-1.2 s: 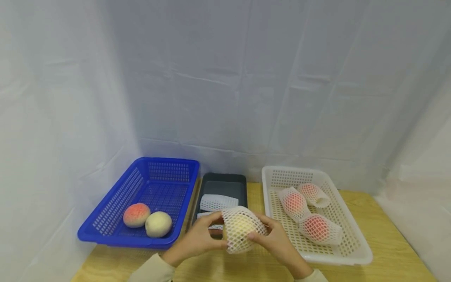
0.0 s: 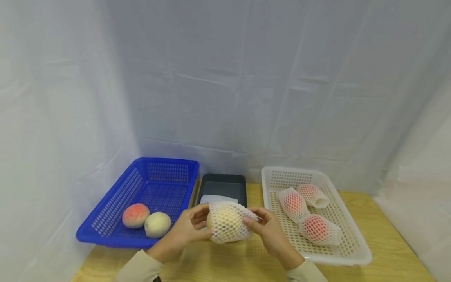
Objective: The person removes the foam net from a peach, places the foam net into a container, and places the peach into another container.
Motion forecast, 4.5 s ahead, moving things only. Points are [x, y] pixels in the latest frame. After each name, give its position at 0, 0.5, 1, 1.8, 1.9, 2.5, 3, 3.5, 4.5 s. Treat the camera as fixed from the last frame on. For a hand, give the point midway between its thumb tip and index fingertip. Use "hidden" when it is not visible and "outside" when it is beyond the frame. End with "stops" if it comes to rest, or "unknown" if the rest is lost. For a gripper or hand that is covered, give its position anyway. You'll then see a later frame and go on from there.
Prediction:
yellow peach: [224, 224] [202, 200] [176, 184] [170, 199] [170, 200] [171, 207] stops
white foam net: [231, 222] [228, 201] [230, 184] [217, 210] stops
left hand: [208, 215] [192, 194] [166, 179] [162, 195] [161, 197] [165, 205] [164, 201] [162, 199] [174, 189]
right hand: [237, 213] [238, 194] [238, 179] [224, 203] [224, 205] [222, 206] [222, 205] [222, 202] [228, 178]

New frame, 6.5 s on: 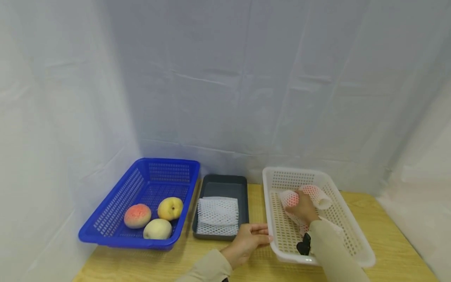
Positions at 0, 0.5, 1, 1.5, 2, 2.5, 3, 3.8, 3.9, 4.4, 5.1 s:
pink peach: [292, 202] [292, 198] [292, 191] [287, 190] [267, 198] [244, 210] [234, 219] [228, 247] [227, 250] [229, 250] [232, 251]
white foam net: [291, 203] [291, 200] [291, 193] [285, 191] [264, 197] [242, 209] [231, 218] [228, 247] [227, 250] [229, 250] [232, 251]
left hand: [264, 230] [264, 230] [264, 230] [258, 223] [243, 199] [236, 203] [228, 214] [217, 238] [217, 242] [218, 244] [220, 245]
right hand: [283, 198] [283, 195] [283, 187] [277, 184] [257, 194] [237, 206] [227, 215] [227, 240] [227, 243] [229, 244] [232, 244]

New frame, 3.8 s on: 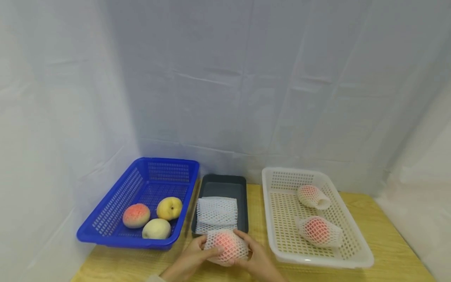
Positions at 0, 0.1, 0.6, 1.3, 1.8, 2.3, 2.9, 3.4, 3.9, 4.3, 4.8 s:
left hand: [216, 238] [216, 241] [217, 244] [219, 245] [217, 244] [209, 233] [199, 214] [185, 207] [181, 205] [187, 206] [205, 219]
right hand: [226, 240] [226, 243] [228, 244] [231, 244] [230, 242] [229, 237] [245, 219] [266, 210] [270, 210] [266, 210] [243, 219]

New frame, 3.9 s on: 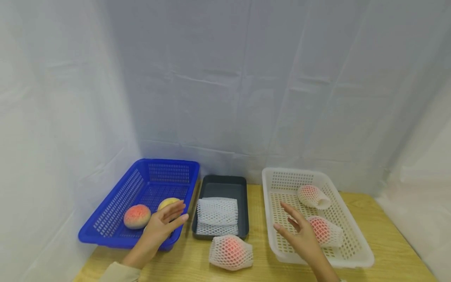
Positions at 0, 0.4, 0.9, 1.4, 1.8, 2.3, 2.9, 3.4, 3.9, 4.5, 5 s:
pink peach: [231, 252] [231, 252] [231, 252] [231, 252] [230, 250] [231, 250] [233, 240] [235, 237] [237, 236] [233, 234] [226, 234]
white foam net: [231, 252] [231, 252] [231, 252] [231, 252] [230, 250] [230, 250] [231, 240] [233, 237] [236, 236] [235, 234] [232, 234]
left hand: [181, 205] [187, 207] [205, 219] [214, 235] [220, 240] [221, 239] [221, 230] [205, 216] [214, 228] [221, 227] [216, 228]
right hand: [270, 210] [266, 210] [243, 219] [226, 239] [225, 246] [225, 246] [227, 237] [229, 233] [230, 231] [234, 229] [236, 228]

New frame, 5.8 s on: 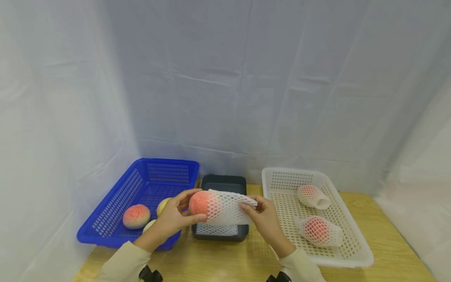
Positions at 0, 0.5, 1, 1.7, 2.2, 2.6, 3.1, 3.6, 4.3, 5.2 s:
pink peach: [204, 206] [171, 183] [151, 190] [150, 195] [149, 178] [153, 190] [155, 199] stops
white foam net: [228, 208] [228, 182] [229, 178] [223, 187] [222, 187] [219, 191] [219, 198] [219, 199] [219, 197] [219, 192]
left hand: [199, 200] [167, 179] [147, 185] [147, 190] [145, 175] [148, 186] [150, 194] [148, 195] [146, 193] [144, 191]
right hand: [234, 200] [233, 175] [235, 175] [229, 187] [228, 186] [227, 190] [226, 198] [225, 200] [228, 191] [226, 186]

